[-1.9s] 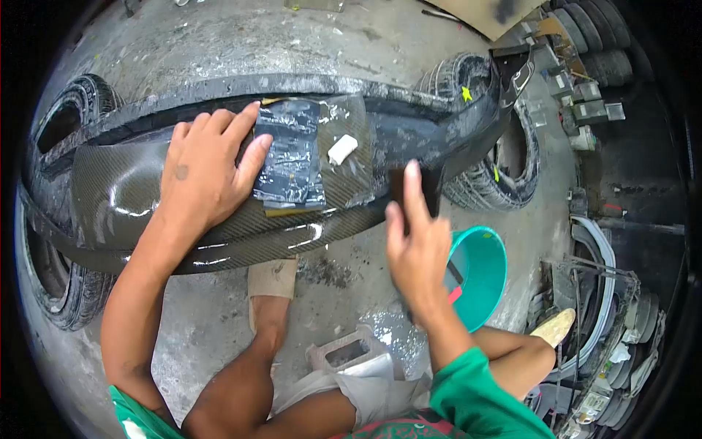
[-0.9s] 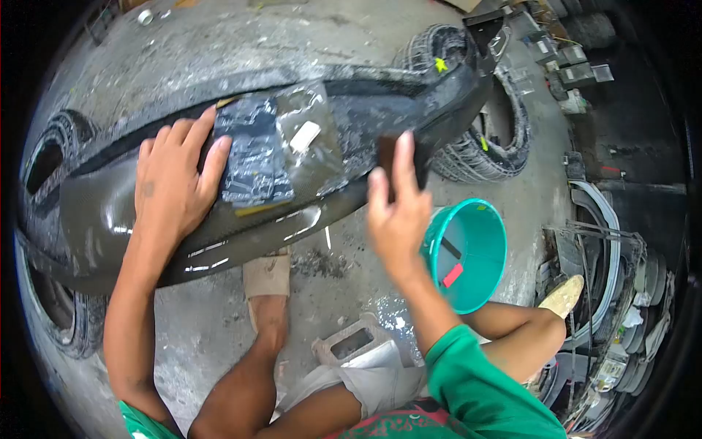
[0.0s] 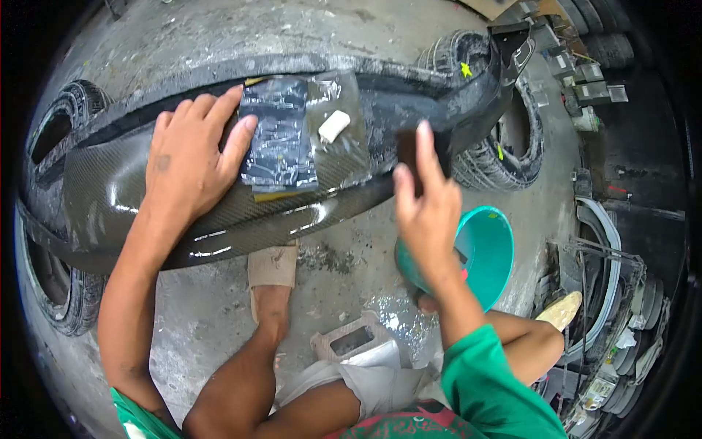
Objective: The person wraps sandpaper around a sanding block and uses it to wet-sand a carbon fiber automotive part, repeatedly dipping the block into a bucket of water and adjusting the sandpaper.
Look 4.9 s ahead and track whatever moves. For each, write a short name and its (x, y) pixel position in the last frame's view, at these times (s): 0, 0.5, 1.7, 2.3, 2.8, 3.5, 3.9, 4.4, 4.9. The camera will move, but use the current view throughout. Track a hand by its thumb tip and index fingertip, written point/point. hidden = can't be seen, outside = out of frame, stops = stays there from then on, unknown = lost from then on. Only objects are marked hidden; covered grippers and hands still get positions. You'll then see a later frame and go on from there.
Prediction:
brown wooden sanding block: (409, 160) (410, 160) (397, 186) (402, 168) (401, 167) (404, 166) (414, 147) (400, 181) (406, 152)
black sandpaper piece: (439, 150) (438, 149) (427, 175) (434, 158) (431, 152) (434, 152) (441, 135) (430, 171) (434, 139)
right hand: (400, 168)/(422, 122) (404, 173)/(422, 121) (392, 197)/(407, 145) (399, 177)/(413, 126) (397, 178)/(412, 127) (397, 176)/(415, 126) (405, 161)/(420, 111) (392, 190)/(410, 137) (403, 165)/(416, 113)

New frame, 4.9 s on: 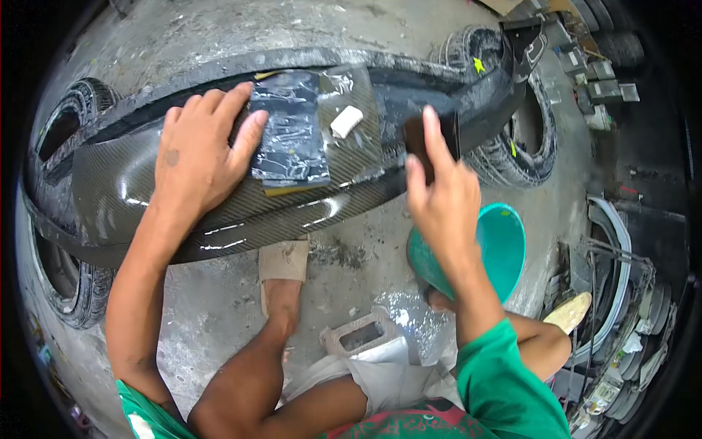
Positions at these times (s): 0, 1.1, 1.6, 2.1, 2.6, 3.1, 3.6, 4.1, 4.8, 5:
brown wooden sanding block: (419, 147) (429, 162) (444, 152) (408, 189) (444, 149) (560, 280) (573, 266) (570, 275) (567, 264) (558, 285)
black sandpaper piece: (448, 134) (458, 159) (472, 151) (443, 188) (469, 141) (579, 274) (583, 249) (581, 244) (570, 227) (571, 245)
left hand: (257, 115)/(244, 84) (255, 113)/(243, 83) (256, 113)/(243, 81) (254, 112)/(242, 83) (252, 115)/(240, 86) (255, 117)/(245, 57) (445, 219)/(452, 174) (566, 288)/(554, 245) (562, 248)/(567, 216) (567, 264)/(572, 228)
right hand: (416, 160)/(429, 108) (417, 170)/(446, 127) (429, 161)/(461, 125) (396, 195)/(432, 158) (424, 153)/(461, 119) (551, 289)/(573, 259) (561, 278)/(589, 235) (565, 304)/(578, 227) (586, 253)/(567, 213) (582, 257)/(550, 256)

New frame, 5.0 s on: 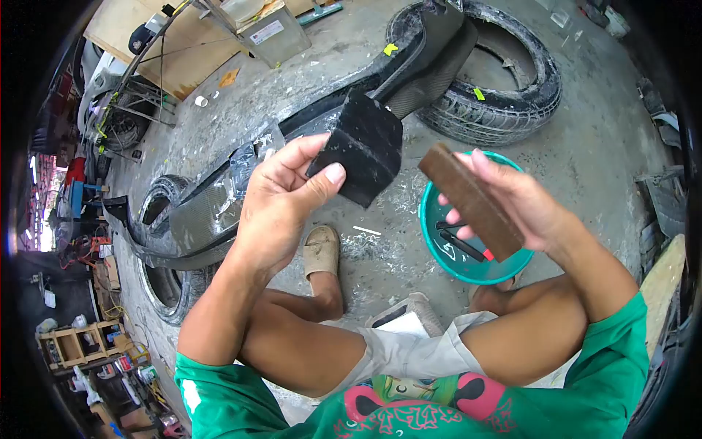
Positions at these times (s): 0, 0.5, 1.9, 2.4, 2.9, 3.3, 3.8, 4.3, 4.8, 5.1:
brown wooden sanding block: (472, 202) (460, 261) (477, 250) (480, 257) (446, 272) (438, 230) (448, 171) (476, 211) (329, 139) (339, 128)
black sandpaper piece: (361, 147) (420, 204) (426, 210) (441, 220) (446, 280) (431, 206) (443, 170) (474, 204) (327, 129) (336, 120)
left hand: (339, 168)/(339, 136) (386, 222)/(388, 184) (384, 236)/(398, 175) (387, 238)/(408, 180) (394, 247)/(414, 183) (413, 220)/(401, 168) (325, 107)/(298, 72) (259, 144)/(247, 135) (262, 151)/(248, 144) (262, 151)/(250, 144)
right hand: (472, 149)/(440, 172) (450, 212)/(415, 233) (474, 173)/(431, 216) (493, 195)/(428, 210) (486, 264)/(415, 257) (439, 239)/(410, 178) (447, 184)/(447, 168) (463, 222)/(469, 212) (321, 148)/(323, 126) (332, 131)/(329, 111)

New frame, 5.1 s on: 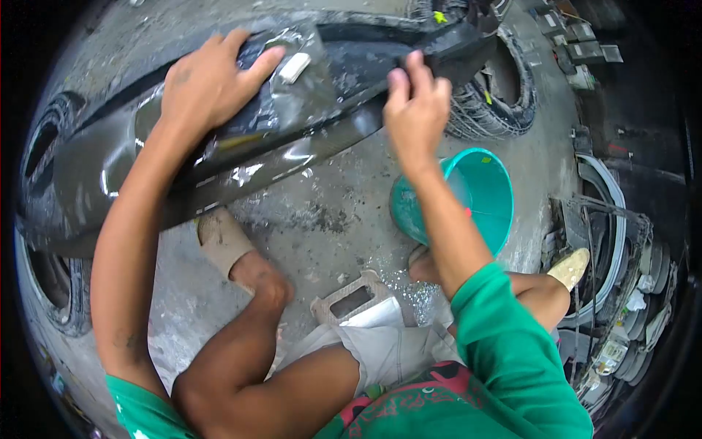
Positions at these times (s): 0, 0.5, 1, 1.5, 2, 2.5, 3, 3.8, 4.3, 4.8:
brown wooden sanding block: (408, 75) (388, 96) (392, 83) (386, 90) (386, 92) (383, 96) (387, 99) (401, 84) (389, 98) (349, 95)
black sandpaper piece: (410, 64) (388, 83) (393, 69) (385, 77) (388, 78) (379, 85) (382, 88) (402, 73) (384, 89) (352, 78)
right hand: (392, 72)/(406, 49) (366, 114)/(376, 81) (378, 80)/(394, 64) (370, 89)/(386, 65) (368, 87)/(390, 68) (370, 99)/(386, 71) (369, 107)/(385, 75) (384, 98)/(389, 69) (379, 116)/(367, 84) (325, 109)/(329, 71)

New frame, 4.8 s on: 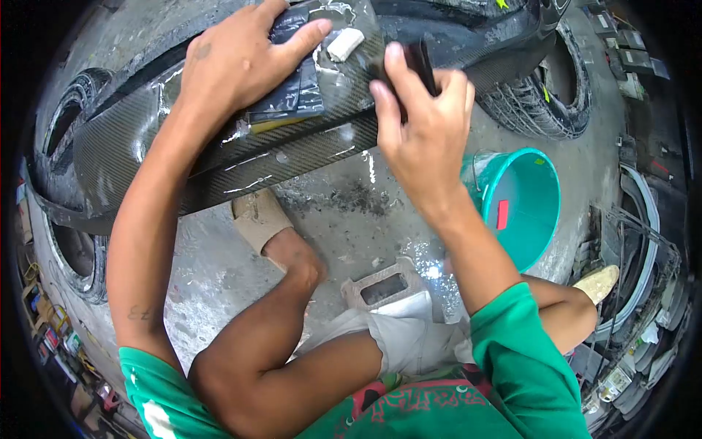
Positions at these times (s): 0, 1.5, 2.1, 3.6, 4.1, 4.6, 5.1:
brown wooden sanding block: (408, 79) (471, 195) (464, 196) (512, 153) (508, 200) (441, 108) (413, 71)
black sandpaper piece: (412, 60) (473, 189) (466, 188) (515, 140) (513, 191) (454, 94) (422, 59)
small white soap bar: (344, 44) (344, 44) (344, 44) (360, 54) (392, 109) (331, 54) (331, 54)
teal plastic bucket: (512, 211) (510, 210) (509, 211) (497, 215) stops
left hand: (323, 30)/(277, 10) (444, 202)/(443, 188) (447, 223)/(450, 212) (368, 64)/(378, 38) (394, 109)/(397, 97) (317, 34)/outside (301, 45)/(249, 21)
right hand: (379, 92)/(387, 49) (467, 200)/(471, 185) (463, 195)/(466, 186) (499, 166)/(507, 147) (500, 200)/(515, 185) (417, 114)/(440, 83) (382, 73)/(405, 45)

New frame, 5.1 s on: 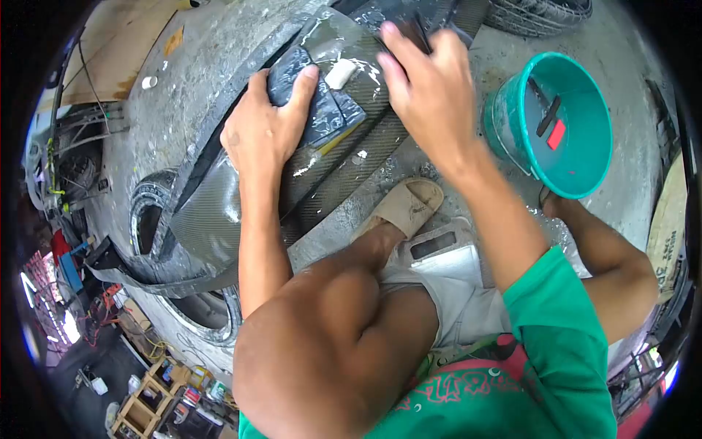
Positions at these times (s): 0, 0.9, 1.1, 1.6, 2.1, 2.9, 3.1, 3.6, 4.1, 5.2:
brown wooden sanding block: (408, 46) (527, 123) (576, 157) (595, 179) (584, 181) (604, 205) (589, 199) (578, 201) (572, 195) (460, 68)
black sandpaper piece: (407, 33) (533, 68) (596, 104) (604, 114) (616, 106) (623, 139) (609, 138) (597, 133) (601, 123) (451, 57)
left hand: (314, 76)/(261, 79) (286, 54)/(226, 49) (585, 17)/outside (616, 103)/(597, 70) (640, 96)/(618, 64) (627, 116)/(618, 85) (617, 111)/(612, 85) (608, 112)/(601, 83) (594, 94)/(578, 71) (174, 189)/(176, 181)
right hand: (387, 61)/(386, 31) (564, 60)/(519, 43) (632, 112)/(583, 57) (648, 134)/(609, 88) (644, 137)/(579, 81) (657, 156)/(610, 92) (638, 135)/(594, 87) (623, 128)/(587, 101) (612, 120)/(588, 64) (449, 75)/(452, 33)

